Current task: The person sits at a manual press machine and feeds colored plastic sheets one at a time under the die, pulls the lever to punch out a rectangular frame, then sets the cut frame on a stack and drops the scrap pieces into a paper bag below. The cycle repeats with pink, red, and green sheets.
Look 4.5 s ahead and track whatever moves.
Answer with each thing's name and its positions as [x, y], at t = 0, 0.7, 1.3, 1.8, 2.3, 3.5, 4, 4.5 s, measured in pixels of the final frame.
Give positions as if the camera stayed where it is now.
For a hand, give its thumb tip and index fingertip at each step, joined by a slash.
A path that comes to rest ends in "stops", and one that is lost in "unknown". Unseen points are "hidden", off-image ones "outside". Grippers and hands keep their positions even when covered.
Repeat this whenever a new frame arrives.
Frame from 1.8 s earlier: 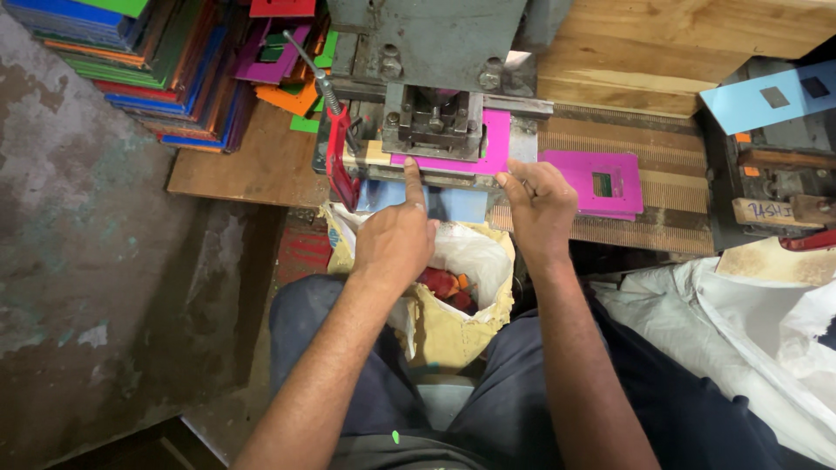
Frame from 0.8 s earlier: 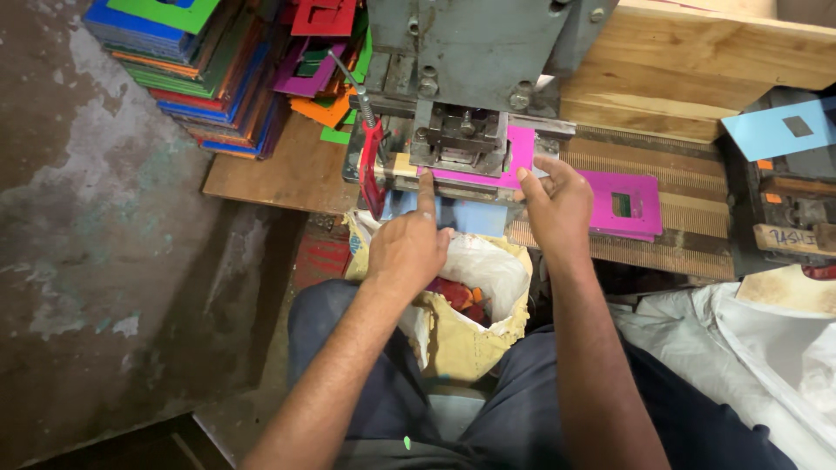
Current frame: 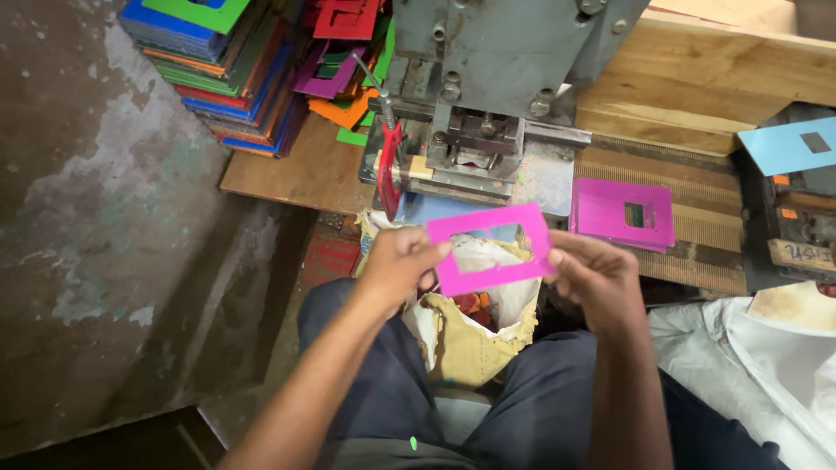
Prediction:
pink plastic sheet: [490, 248] [331, 92] [329, 70] stops
pink plastic sheet: [623, 213] [623, 213] [623, 213] [703, 197] [570, 179] [495, 165] stops
left hand: [451, 245]/[447, 256] [306, 123]/[311, 130] [300, 100]/[303, 107] [351, 205]/[354, 208] [513, 243]/[519, 193] [449, 229]/[438, 179] stops
right hand: [551, 252]/[548, 234] [532, 278]/[523, 267] [701, 208]/[704, 205] [730, 196]/[747, 213] [618, 196]/[608, 197] [526, 198]/[543, 177] stops

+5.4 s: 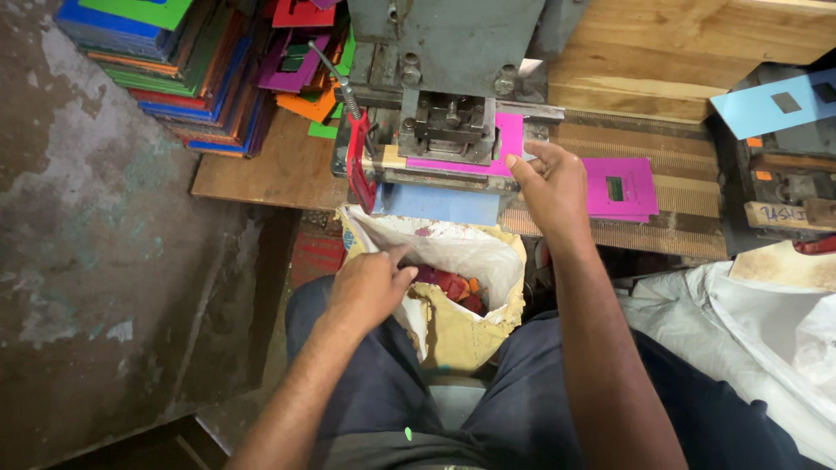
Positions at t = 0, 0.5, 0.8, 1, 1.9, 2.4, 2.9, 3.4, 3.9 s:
pink plastic sheet: [468, 146] [466, 145] [471, 149] [486, 215] [287, 68] [291, 62] stops
pink plastic sheet: [610, 187] [610, 187] [610, 187] [610, 187] [610, 187] [602, 186] [616, 158] [532, 148] [487, 146]
left hand: [414, 271]/[407, 246] [413, 279]/[406, 255] [412, 269]/[405, 252] [415, 247]/[424, 245] [269, 95]/[272, 101] [293, 125]/[295, 128] [419, 266]/[425, 239] [469, 226]/[479, 170] [425, 229]/[433, 167]
right hand: [511, 160]/[525, 143] [505, 156]/[517, 140] [514, 162]/[519, 148] [533, 218]/[531, 200] [620, 206]/[620, 203] [630, 186]/[653, 197] [669, 183]/[664, 179] [572, 165]/[569, 154] [525, 182]/[543, 153]

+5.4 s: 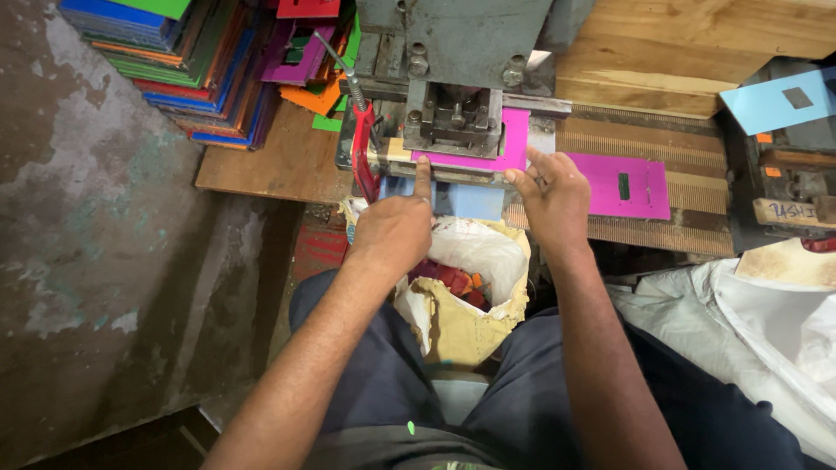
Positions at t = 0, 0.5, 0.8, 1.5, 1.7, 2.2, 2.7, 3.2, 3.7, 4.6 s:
pink plastic sheet: [473, 140] [472, 140] [473, 139] [472, 138] [480, 147] [441, 262] [281, 96] outside outside outside
pink plastic sheet: [618, 185] [618, 185] [618, 185] [618, 185] [618, 185] [618, 185] [617, 184] [625, 181] [588, 157] [518, 138]
left hand: [423, 221]/[413, 160] [431, 230]/[409, 163] [441, 286]/[431, 249] [430, 288]/[419, 263] [425, 263]/[410, 252] [382, 269]/[386, 270] [257, 128]/[262, 130] [300, 1]/outside [356, 201]/[352, 192] [454, 225]/[464, 163]
right hand: [507, 175]/[525, 149] [508, 170]/[530, 146] [511, 160]/[531, 142] [513, 154]/[522, 138] [525, 166]/[533, 150] [611, 206]/[606, 206] [651, 200]/[671, 210] [679, 195]/[679, 203] [640, 183]/[631, 183] [552, 179]/[572, 147]

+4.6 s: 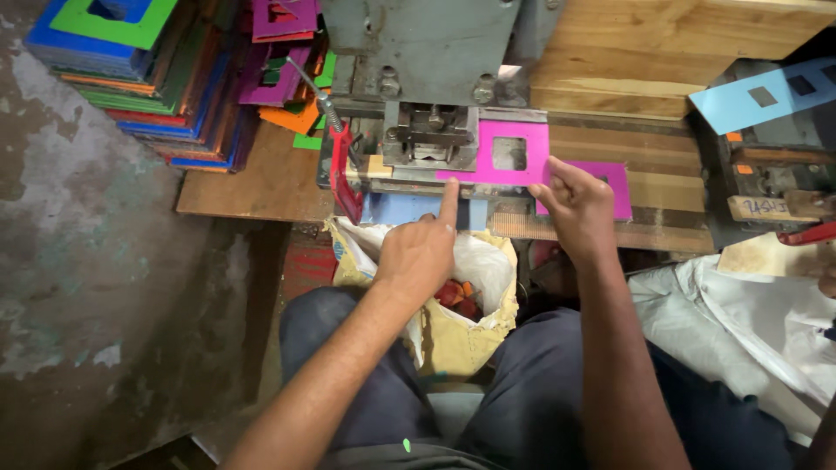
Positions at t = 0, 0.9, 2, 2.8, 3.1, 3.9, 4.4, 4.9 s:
pink plastic sheet: [494, 153] [451, 154] [450, 154] [453, 151] [453, 152] [476, 239] [250, 191] [285, 6]
left hand: [439, 238]/[445, 177] [407, 241]/[399, 175] [423, 236]/[402, 177] [432, 307]/[428, 287] [435, 307]/[429, 289] [420, 259]/[429, 251] [227, 259]/[227, 256] [271, 32]/[276, 34]
right hand: [533, 188]/[551, 156] [487, 187]/[505, 156] [487, 187]/[507, 157] [497, 165]/[510, 148] [496, 163]/[505, 146] [535, 242]/[533, 215] [606, 192]/[627, 205] [635, 197]/[652, 207]

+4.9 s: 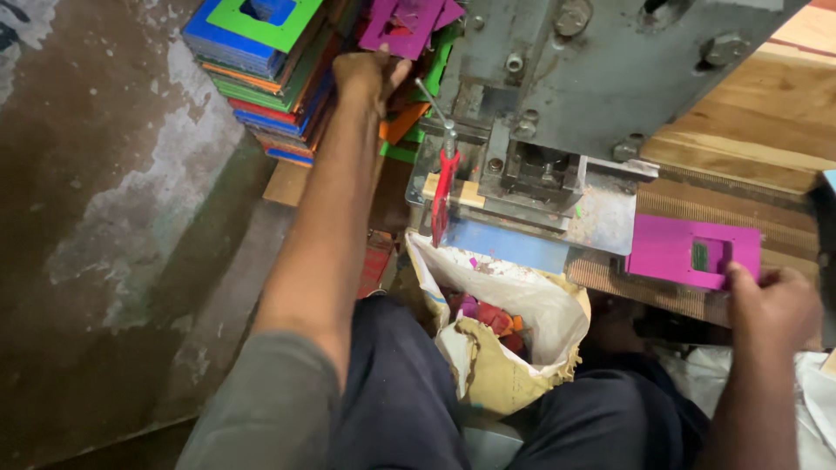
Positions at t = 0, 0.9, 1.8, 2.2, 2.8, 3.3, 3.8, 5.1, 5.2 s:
pink plastic sheet: [694, 253] [627, 214] [552, 197] [553, 198] [552, 199] [552, 199] [552, 198] [547, 193] [554, 198]
left hand: [383, 43]/[386, 46] [571, 284]/[582, 236] [489, 270]/[495, 212] [500, 268]/[492, 210] [497, 268]/[489, 209] [499, 270]/[491, 212] [502, 271]/[495, 210] [488, 303]/[483, 248] [491, 295]/[479, 247]
right hand: [734, 271]/[752, 286] [672, 234]/[669, 216] [576, 235]/[602, 209] [580, 233]/[605, 209] [581, 235]/[606, 210] [579, 236]/[607, 207] [580, 235]/[610, 208] [588, 217]/[606, 199] [600, 222]/[612, 207]

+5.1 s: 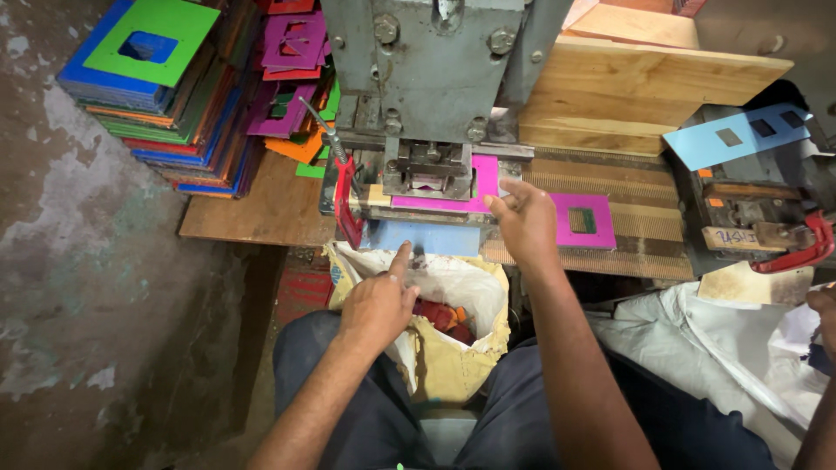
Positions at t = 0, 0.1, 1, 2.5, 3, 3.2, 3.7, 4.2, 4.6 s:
pink plastic sheet: [447, 183] [454, 187] [268, 146] [309, 63] stops
pink plastic sheet: [576, 219] [576, 219] [576, 219] [497, 184] [446, 183] stops
left hand: [414, 291]/[402, 241] [415, 282]/[398, 242] [239, 186]/[242, 186] [453, 252]/[451, 207] [405, 259]/[395, 203] [410, 256]/[396, 200] stops
right hand: [485, 198]/[498, 181] [495, 201]/[505, 187] [604, 226]/[614, 243] [532, 216]/[538, 185] [481, 214]/[495, 190] stops

